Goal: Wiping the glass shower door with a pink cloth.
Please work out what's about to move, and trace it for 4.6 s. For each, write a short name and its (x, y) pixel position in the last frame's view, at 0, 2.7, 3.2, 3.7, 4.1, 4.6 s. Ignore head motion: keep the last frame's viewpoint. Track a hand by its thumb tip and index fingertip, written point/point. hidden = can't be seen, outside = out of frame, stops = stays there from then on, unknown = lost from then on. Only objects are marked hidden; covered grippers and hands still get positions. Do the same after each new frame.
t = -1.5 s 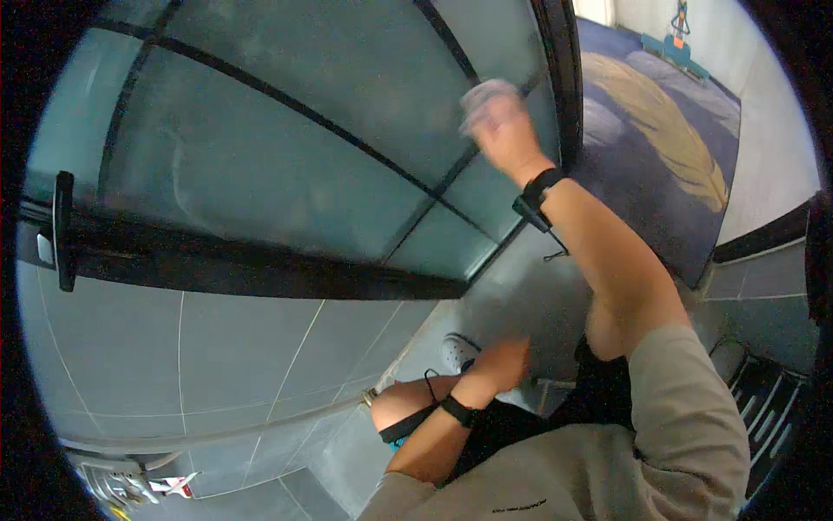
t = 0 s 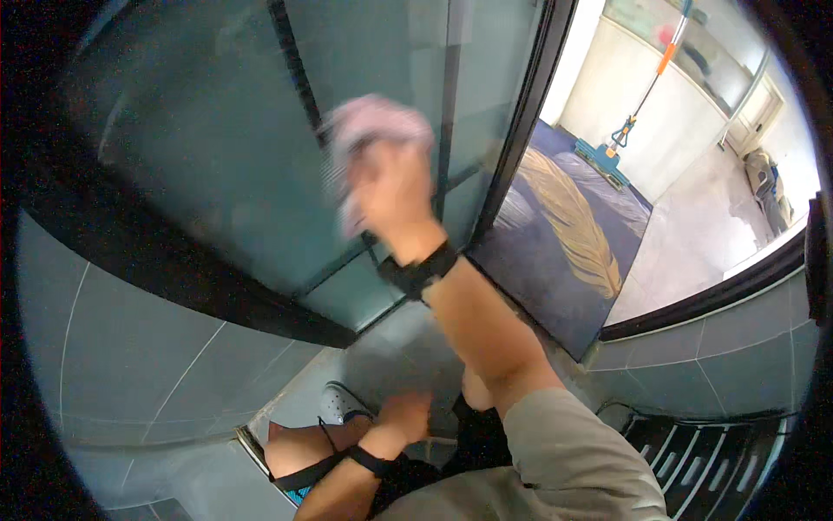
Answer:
pink cloth: (372, 146) (522, 151) (352, 253) (512, 166) (378, 239) (491, 152)
left hand: (426, 411)/(427, 399) (449, 407)/(447, 397) (435, 416)/(433, 402) (439, 410)/(435, 392) (433, 412)/(429, 400) (440, 417)/(435, 400)
right hand: (360, 178)/(361, 155) (493, 162)/(505, 152) (340, 296)/(330, 289) (487, 161)/(498, 149) (346, 276)/(348, 255) (457, 185)/(465, 174)

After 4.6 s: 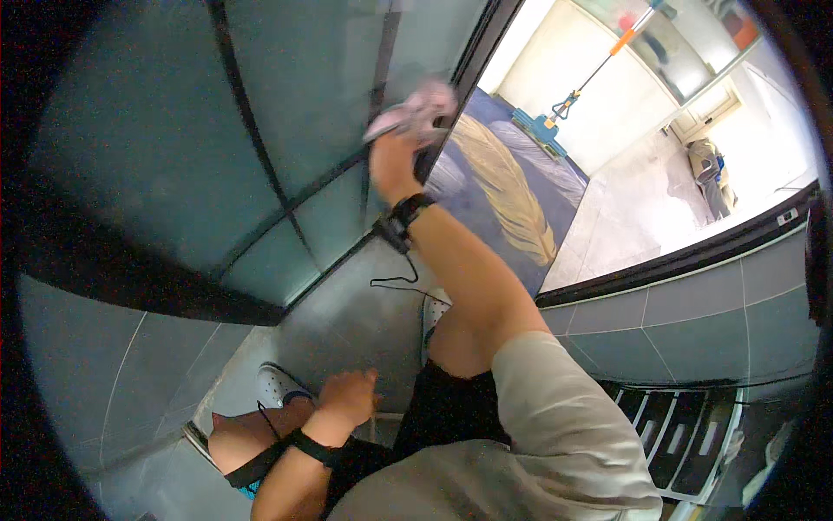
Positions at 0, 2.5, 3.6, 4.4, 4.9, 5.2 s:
pink cloth: (415, 113) (403, 103) (421, 90) (291, 92) (169, 120) (180, 165)
left hand: (376, 397)/(369, 379) (373, 385)/(370, 375) (375, 386)/(377, 378) (366, 386)/(369, 374) (366, 387)/(372, 373) (367, 378)/(375, 362)
right hand: (378, 147)/(386, 136) (394, 104)/(388, 99) (385, 67)/(397, 57) (255, 134)/(257, 112) (153, 215)/(148, 189) (172, 200)/(166, 178)

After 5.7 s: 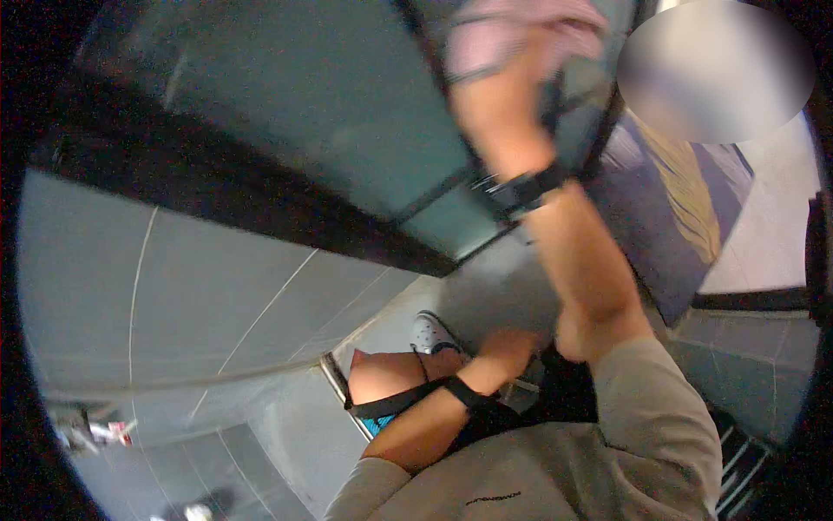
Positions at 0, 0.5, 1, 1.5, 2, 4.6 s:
pink cloth: (523, 33) (629, 36) (322, 98) (573, 102) (599, 69) hidden
left hand: (523, 356)/(534, 338) (528, 353)/(528, 337) (527, 353)/(537, 340) (505, 360)/(502, 341) (533, 354)/(532, 339) (555, 334)/(553, 325)
right hand: (470, 43)/(486, 12) (543, 38)/(542, 35) (333, 185)/(312, 163) (558, 85)/(554, 76) (590, 41)/(593, 49) unknown

